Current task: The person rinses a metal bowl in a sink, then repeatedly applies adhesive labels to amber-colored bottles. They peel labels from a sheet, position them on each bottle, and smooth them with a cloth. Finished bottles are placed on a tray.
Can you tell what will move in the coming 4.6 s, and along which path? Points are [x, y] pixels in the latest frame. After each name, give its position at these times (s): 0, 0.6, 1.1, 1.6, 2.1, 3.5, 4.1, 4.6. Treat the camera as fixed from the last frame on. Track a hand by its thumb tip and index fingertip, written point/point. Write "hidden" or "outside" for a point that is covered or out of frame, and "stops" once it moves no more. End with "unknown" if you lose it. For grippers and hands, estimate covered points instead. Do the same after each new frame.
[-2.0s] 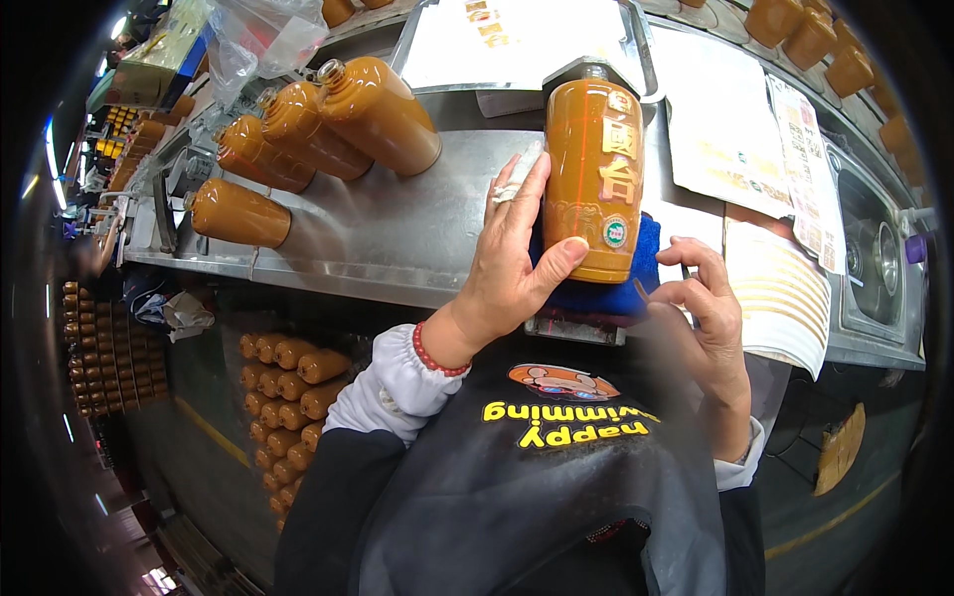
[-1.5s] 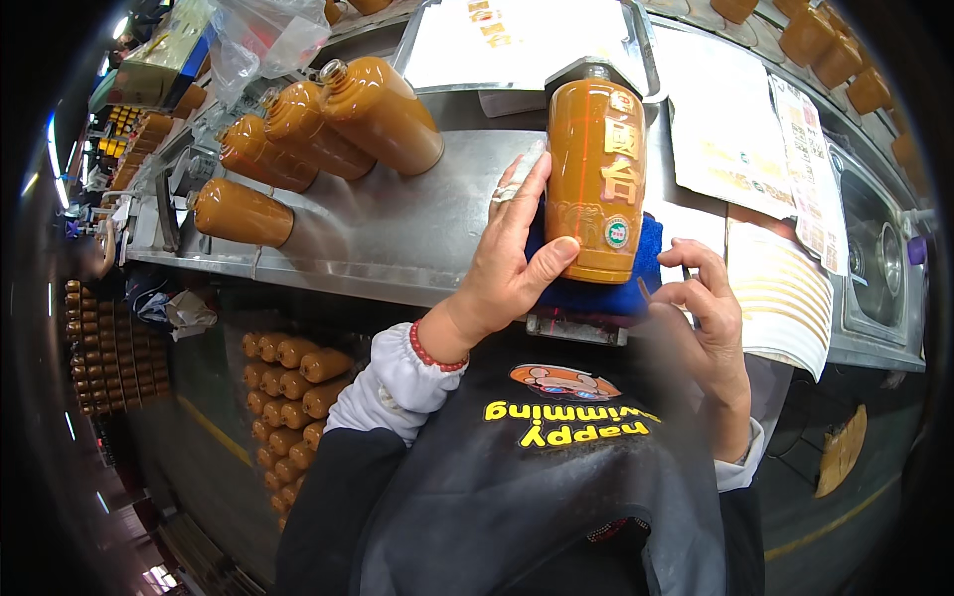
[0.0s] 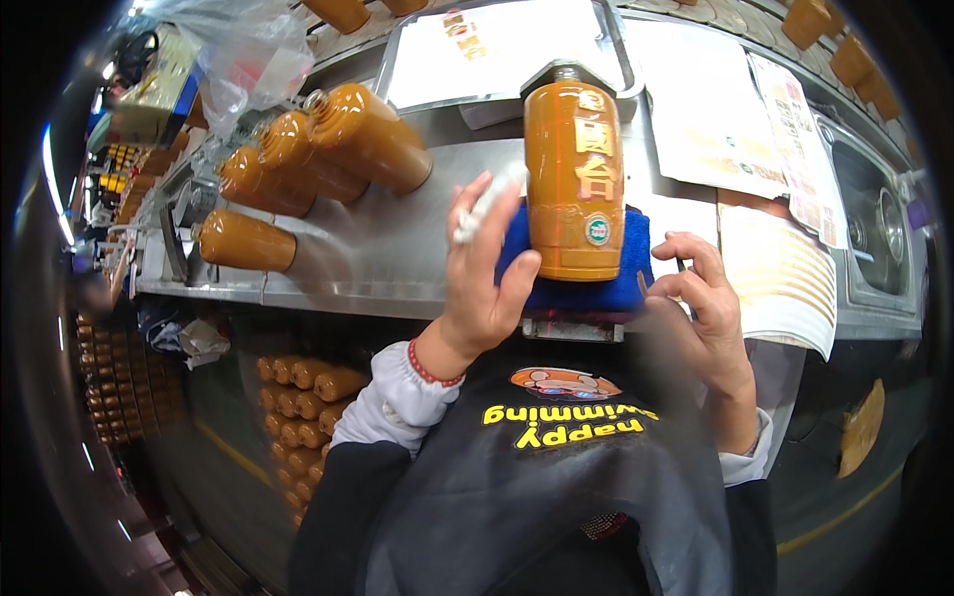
thin gold strip decal: [642, 283] [610, 297] [590, 311] [586, 273] [589, 273] [592, 272] [597, 274] [610, 277]
left hand: [544, 265]/[533, 205] [544, 283]/[523, 215] [578, 313]/[571, 289] [552, 268]/[542, 271] [557, 269]/[540, 271] [538, 258]/[517, 228] [553, 306]/[563, 293] [558, 303]/[571, 308]
right hand: [657, 303]/[660, 300] [638, 314]/[641, 306] [606, 319]/[613, 309] [614, 274]/[630, 273] [614, 271]/[637, 273] [614, 270]/[641, 270] [613, 271]/[637, 270] [643, 282]/[660, 282]

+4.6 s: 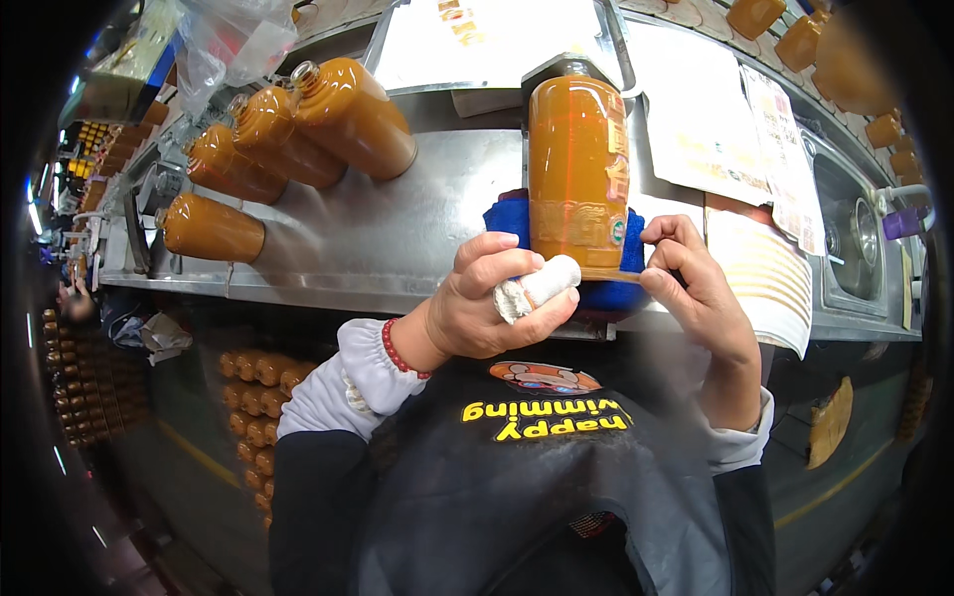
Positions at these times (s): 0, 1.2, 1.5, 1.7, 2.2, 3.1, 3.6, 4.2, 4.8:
amber bottle with gold lettering: [578, 174] [573, 170] [569, 170] [572, 170] [564, 168] [566, 169] [569, 171] [568, 168] [560, 168]
right hand: [640, 282]/[655, 282] [648, 279]/[666, 283] [646, 278]/[664, 283] [643, 278]/[661, 282] [636, 276]/[656, 279] [630, 270]/[654, 274] [629, 270]/[652, 272] [629, 279]/[647, 274] [619, 274]/[640, 272]

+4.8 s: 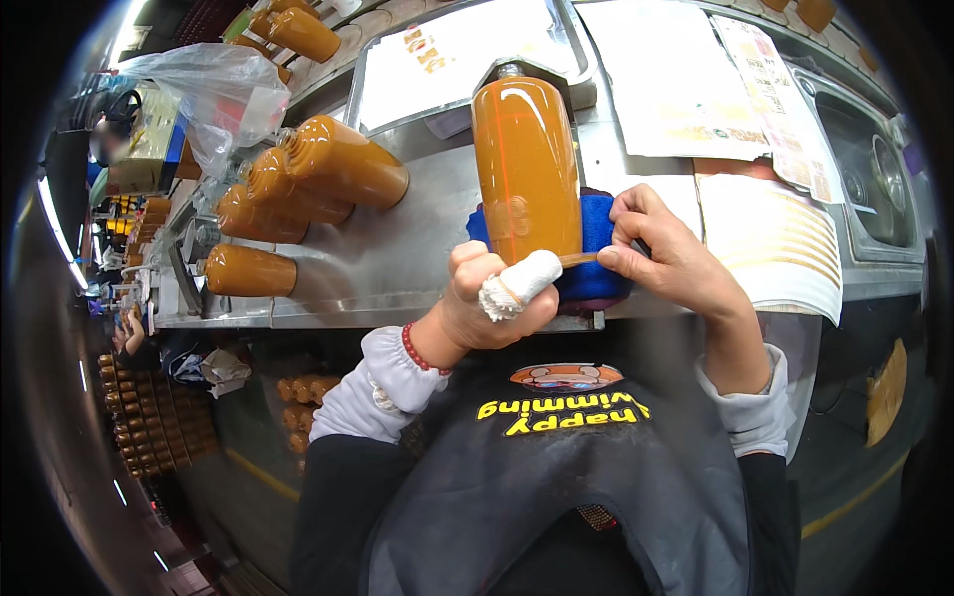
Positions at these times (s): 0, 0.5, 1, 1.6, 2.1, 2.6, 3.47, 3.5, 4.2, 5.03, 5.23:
thin gold strip decal: [575, 258] [573, 258] [572, 259] [558, 261] [545, 264] [558, 264] hidden hidden [555, 264] [545, 273] [545, 273]
left hand: [532, 292]/[548, 297] [535, 288]/[551, 297] [538, 291]/[548, 299] [562, 283]/[603, 274] [535, 273]/[495, 201] [541, 258]/[497, 184] [570, 313]/[585, 282] [565, 317]/[579, 289] [531, 308]/[522, 267] [475, 289]/[468, 252] [469, 286]/[459, 247]
right hand: [600, 262]/[627, 256] [601, 258]/[630, 254] [600, 258]/[629, 253] [604, 254]/[625, 249] [588, 270]/[610, 257] [585, 275]/[607, 258] [586, 272]/[607, 256] [586, 272]/[608, 256] [587, 273]/[609, 260] [845, 169]/[831, 153] [843, 192]/[832, 175]

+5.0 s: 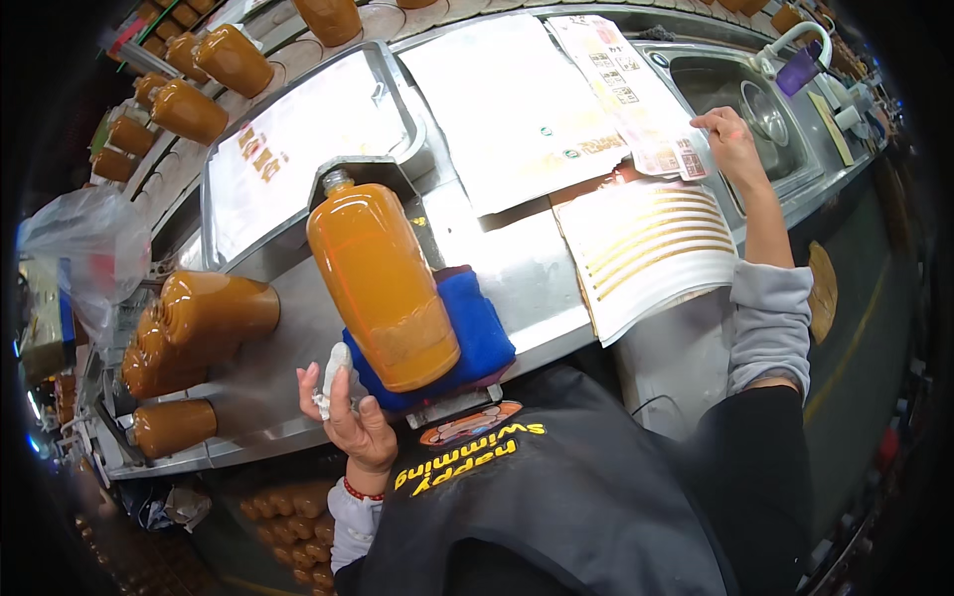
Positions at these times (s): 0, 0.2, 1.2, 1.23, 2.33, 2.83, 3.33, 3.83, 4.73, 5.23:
small gold-character label: [690, 159] [691, 166] [551, 248] [539, 257] hidden [585, 44] [706, 76] [683, 68] [578, 38] [576, 48]
left hand: [372, 398]/[352, 368] [366, 396]/[343, 362] [504, 341]/[489, 292] [517, 325]/[505, 274] [370, 369]/[349, 335] [378, 377]/[352, 329] [360, 385]/[347, 333] [351, 386]/[340, 339] [358, 383]/[349, 340] [410, 398]/[352, 330]
right hand: [712, 130]/[693, 119] [714, 153]/[698, 142] [597, 229]/[568, 232] [576, 244]/[542, 250] [574, 50]/[582, 47] [588, 26]/[599, 31] [718, 70]/[718, 76] [689, 58]/[691, 63] [580, 23]/[589, 22] [579, 37]/[586, 34]

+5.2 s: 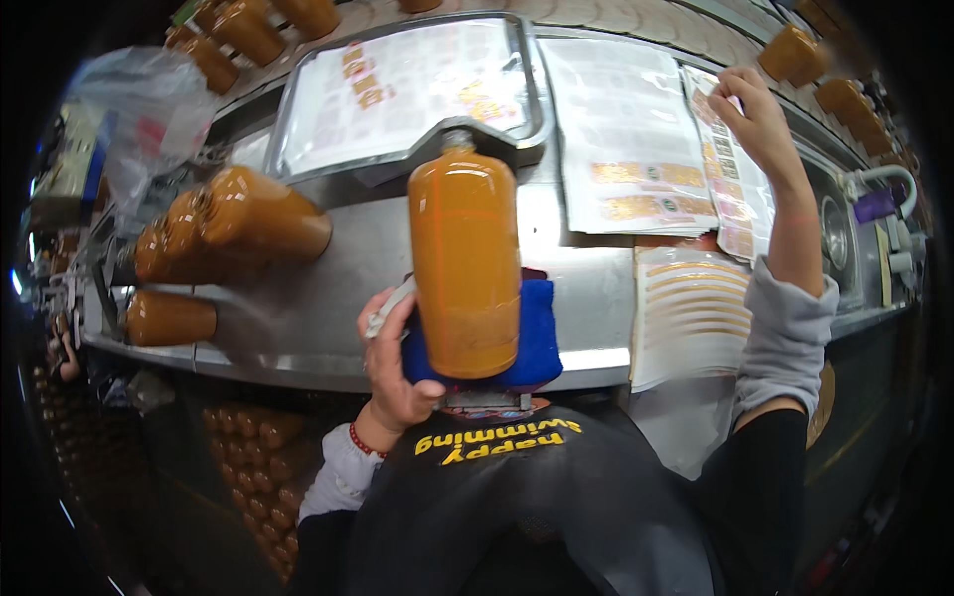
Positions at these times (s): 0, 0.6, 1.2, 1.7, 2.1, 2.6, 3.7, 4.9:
amber bottle with gold lettering: [465, 262] [475, 260] [468, 263] [483, 256] [478, 258] [474, 258] [475, 256] [447, 246]
thin gold strip decal: [474, 368] [479, 359] [484, 362] [482, 358] [479, 359] [478, 360] [483, 355] [453, 344]
small gold-character label: [705, 106] [496, 276] [483, 250] [486, 245] [481, 243] [478, 243] [478, 243] hidden
left hand: [447, 383]/[407, 294] [485, 351]/[420, 263] [475, 370]/[414, 251] [468, 253]/[422, 181] [441, 239]/[425, 178] [449, 249]/[424, 179] [423, 248]/[420, 187] [382, 237]/[401, 190]
right hand: [714, 99]/[720, 98] [525, 240]/[536, 241] [493, 214]/[509, 209] [518, 255]/[492, 211] [515, 267]/[490, 213] [503, 284]/[485, 229] [496, 272]/[486, 222] [706, 348]/[711, 348]

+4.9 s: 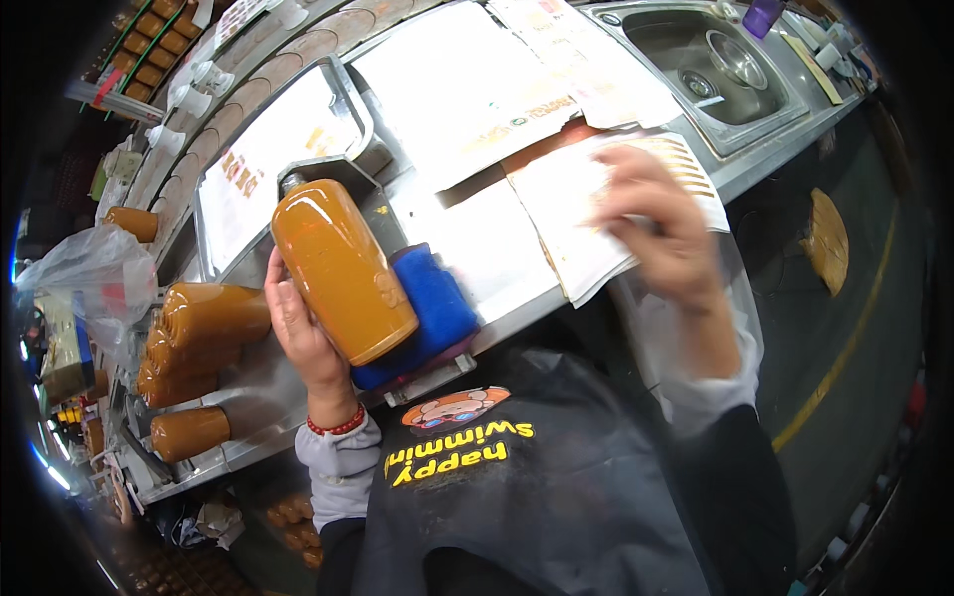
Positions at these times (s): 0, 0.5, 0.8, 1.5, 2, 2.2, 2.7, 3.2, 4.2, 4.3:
amber bottle with gold lettering: [343, 268] [332, 279] [329, 281] [319, 260] [319, 260] [319, 260] [319, 260] [332, 274] [331, 273] [323, 278]
thin gold strip decal: [386, 346] [374, 358] [372, 360] [385, 352] [385, 352] [385, 352] [385, 352] [379, 354] [374, 352] [367, 355]
small gold-character label: hidden hidden hidden [579, 126] [417, 211] [393, 216] [337, 81] [303, 163] [341, 263] [343, 272]
left hand: [277, 285]/[285, 244] [275, 289]/[281, 251] [264, 294]/[282, 254] [274, 319]/[288, 266] [398, 221]/[400, 217] [382, 237]/[372, 223] [311, 310]/[312, 294] [304, 283]/[300, 250] [310, 270]/[291, 232] [304, 279]/[285, 239]
right hand: [599, 222]/[598, 218] [762, 276]/[768, 271] [740, 178]/[743, 162] [618, 117]/[612, 107] [449, 192]/[425, 131] [408, 230]/[415, 208] [328, 75]/[332, 64] [301, 148]/[312, 130] [353, 230]/[344, 226] [362, 239]/[352, 236]

